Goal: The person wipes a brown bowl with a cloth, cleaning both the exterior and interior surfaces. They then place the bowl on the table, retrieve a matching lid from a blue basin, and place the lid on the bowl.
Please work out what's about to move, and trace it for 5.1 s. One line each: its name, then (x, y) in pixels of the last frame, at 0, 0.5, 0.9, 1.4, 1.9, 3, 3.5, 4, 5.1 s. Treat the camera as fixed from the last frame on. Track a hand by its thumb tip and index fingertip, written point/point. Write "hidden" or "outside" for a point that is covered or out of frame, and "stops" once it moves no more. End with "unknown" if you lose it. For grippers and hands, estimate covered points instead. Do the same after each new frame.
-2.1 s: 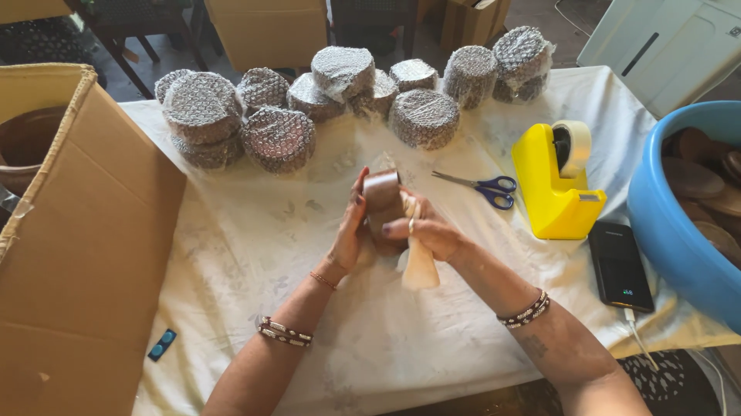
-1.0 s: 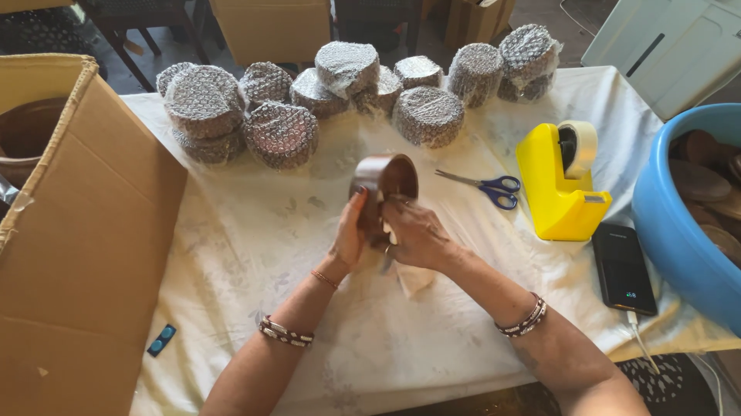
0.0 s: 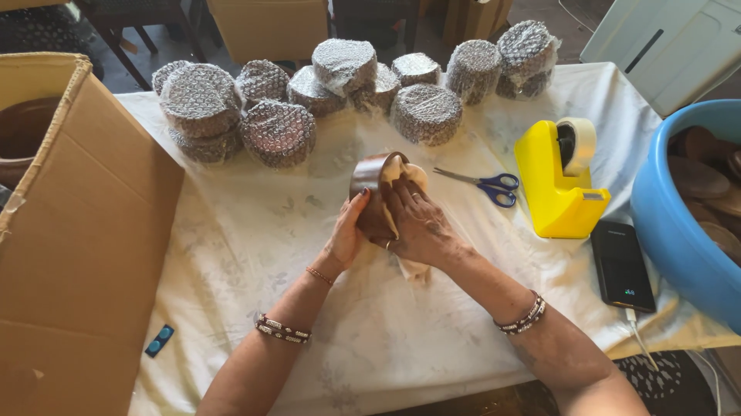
brown wooden bowl: (379, 195) (380, 189) (388, 189) (384, 194) (387, 194) (386, 197) (381, 188) (390, 186) (385, 197)
cream wiping cloth: (402, 191) (399, 236) (389, 210) (407, 268) (415, 272) (400, 253) (401, 237) (401, 239) (400, 261)
left hand: (362, 194)/(378, 187) (371, 196)/(376, 178) (345, 184)/(368, 180) (362, 192)/(375, 189) (367, 192)/(376, 173) (367, 199)/(380, 186) (367, 191)/(381, 178) (368, 201)/(382, 187) (358, 194)/(380, 190)
right hand: (375, 239)/(387, 184) (383, 201)/(391, 169) (376, 241)/(378, 211) (370, 241)/(371, 204) (378, 243)/(380, 208) (370, 230)/(370, 206) (376, 240)/(391, 188) (378, 223)/(380, 196) (371, 240)/(381, 211)

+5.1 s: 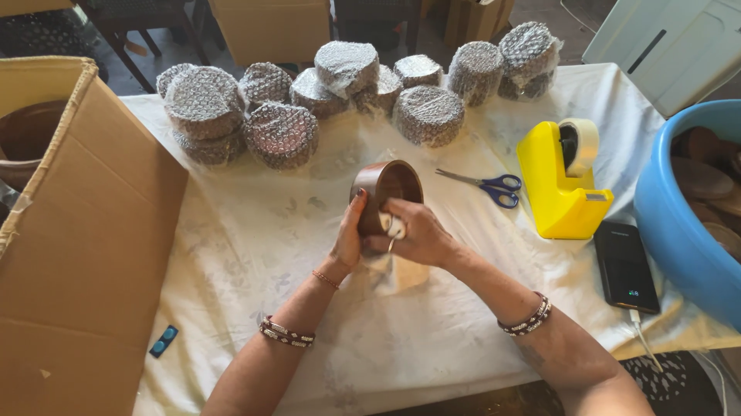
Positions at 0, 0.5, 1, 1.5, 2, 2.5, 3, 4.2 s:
brown wooden bowl: (386, 198) (386, 198) (388, 199) (387, 199) (384, 198) (370, 200) (380, 199) (379, 201)
cream wiping cloth: (401, 261) (403, 267) (403, 267) (410, 272) (414, 267) (393, 171) (401, 178) (395, 201)
right hand: (372, 240)/(382, 211) (376, 249)/(389, 195) (367, 238)/(379, 208) (387, 249)/(387, 226) (393, 247)/(392, 217) (378, 230)/(388, 175) (376, 256)/(381, 194) (386, 245)/(381, 195)

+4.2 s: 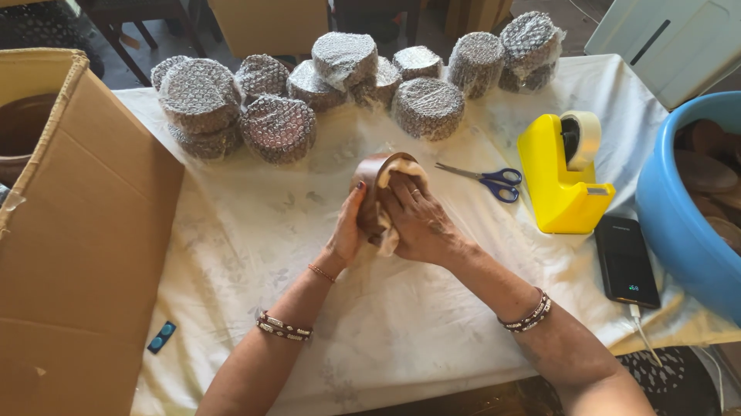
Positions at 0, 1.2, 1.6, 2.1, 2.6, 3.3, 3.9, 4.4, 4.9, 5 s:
brown wooden bowl: (380, 194) (380, 185) (380, 190) (361, 160) (362, 170) (429, 209) (380, 214) (395, 193) (411, 191) (415, 190)
cream wiping cloth: (396, 194) (394, 209) (405, 219) (462, 163) (448, 167) (470, 153) (379, 183) (431, 158) (439, 162) (440, 171)
left hand: (357, 187)/(380, 181) (354, 181)/(374, 173) (336, 175)/(356, 159) (333, 177)/(322, 162) (370, 195)/(359, 178) (417, 246)/(405, 222) (366, 196)/(376, 205) (361, 194)/(368, 184) (390, 202)/(394, 207) (394, 204)/(399, 199)
right hand: (387, 239)/(382, 188) (393, 235)/(387, 195) (399, 218)/(396, 211) (469, 140)/(464, 140) (431, 170)/(434, 172) (468, 161)/(471, 153) (379, 221)/(372, 193) (427, 170)/(422, 155) (438, 158)/(431, 147) (443, 156)/(433, 146)

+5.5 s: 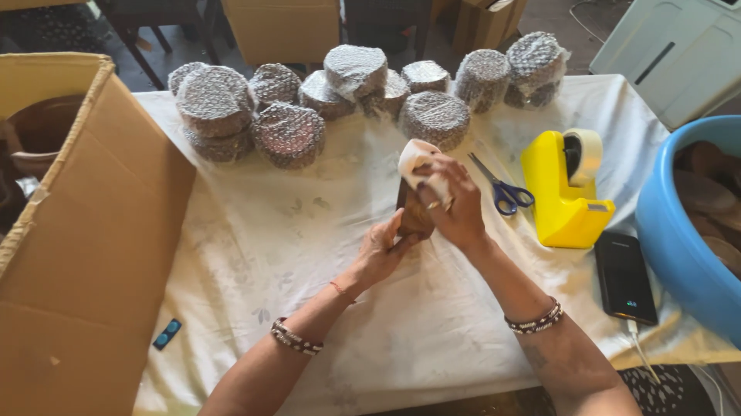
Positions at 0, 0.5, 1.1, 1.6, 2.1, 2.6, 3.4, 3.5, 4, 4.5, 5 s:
brown wooden bowl: (417, 208) (400, 212) (415, 207) (414, 220) (406, 199) (409, 207) (402, 217) (405, 211) (405, 211) (411, 203) (399, 211)
cream wiping cloth: (421, 168) (407, 172) (435, 176) (415, 173) (436, 166) (411, 164) (402, 180) (414, 170) (419, 170) (431, 164) (397, 186)
left hand: (418, 238)/(417, 220) (424, 247)/(403, 196) (423, 250)/(411, 202) (415, 244)/(417, 230) (415, 223)/(385, 167) (420, 224)/(401, 202) (416, 229)/(403, 205) (425, 233)/(399, 189) (422, 236)/(388, 191) (425, 227)/(397, 182) (379, 201)/(389, 197)
right hand: (425, 187)/(420, 172) (415, 197)/(415, 176) (441, 173)/(427, 167) (423, 191)/(421, 181) (444, 170)/(438, 163) (416, 193)/(411, 173) (402, 209)/(402, 192) (420, 188)/(420, 179) (423, 194)/(422, 177) (438, 172)/(434, 164) (389, 225)/(380, 192)

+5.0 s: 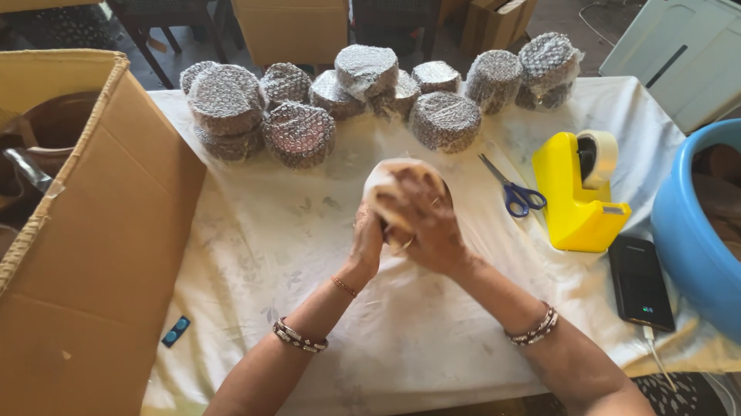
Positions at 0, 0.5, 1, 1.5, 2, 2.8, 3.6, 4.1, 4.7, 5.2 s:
brown wooden bowl: (399, 214) (412, 212) (380, 213) (398, 198) (398, 197) (393, 202) (407, 202) (402, 206) (400, 194) (400, 199)
cream wiping cloth: (397, 188) (453, 199) (393, 247) (394, 239) (404, 251) (399, 242) (393, 216) (418, 203) (408, 222) (396, 245)
left hand: (380, 204)/(390, 200) (398, 202)/(386, 181) (360, 188)/(373, 161) (370, 191)/(388, 186) (371, 192)/(388, 185) (356, 185)/(379, 177) (381, 196)/(378, 180) (376, 195)/(384, 175) (388, 200)/(398, 185) (376, 195)/(392, 188)
right hand: (389, 227)/(380, 194) (450, 168)/(429, 175) (374, 261)/(378, 227) (388, 243)/(392, 217) (391, 244)/(393, 218) (387, 250)/(384, 214) (383, 257)/(395, 202) (386, 233)/(390, 207) (394, 239)/(391, 210) (397, 250)/(390, 214)

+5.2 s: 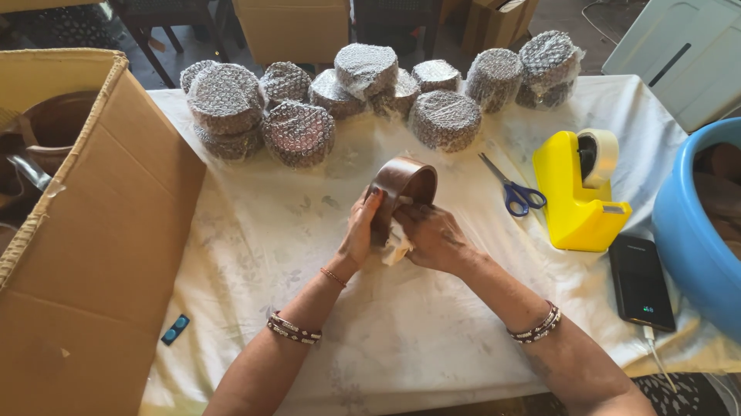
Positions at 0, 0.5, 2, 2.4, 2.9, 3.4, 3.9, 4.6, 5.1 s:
brown wooden bowl: (402, 196) (395, 207) (405, 195) (409, 199) (406, 196) (426, 203) (424, 198) stops
cream wiping cloth: (397, 243) (436, 186) (398, 242) (400, 245) (496, 157) (535, 164) stops
left hand: (378, 192)/(394, 185) (379, 192)/(382, 167) (377, 197)/(389, 194) (373, 190)/(394, 194) (362, 192)/(364, 175) (414, 223)/(397, 181) (408, 222)/(408, 193) (420, 234)/(423, 207) (418, 233)/(432, 213)
right hand: (398, 247)/(391, 212) (409, 205)/(408, 194) (406, 247)/(396, 226) (397, 246)/(396, 231) (478, 163)/(501, 149) (463, 176)/(487, 144) (383, 275)/(373, 224) (375, 293)/(362, 235) (377, 287)/(367, 232)

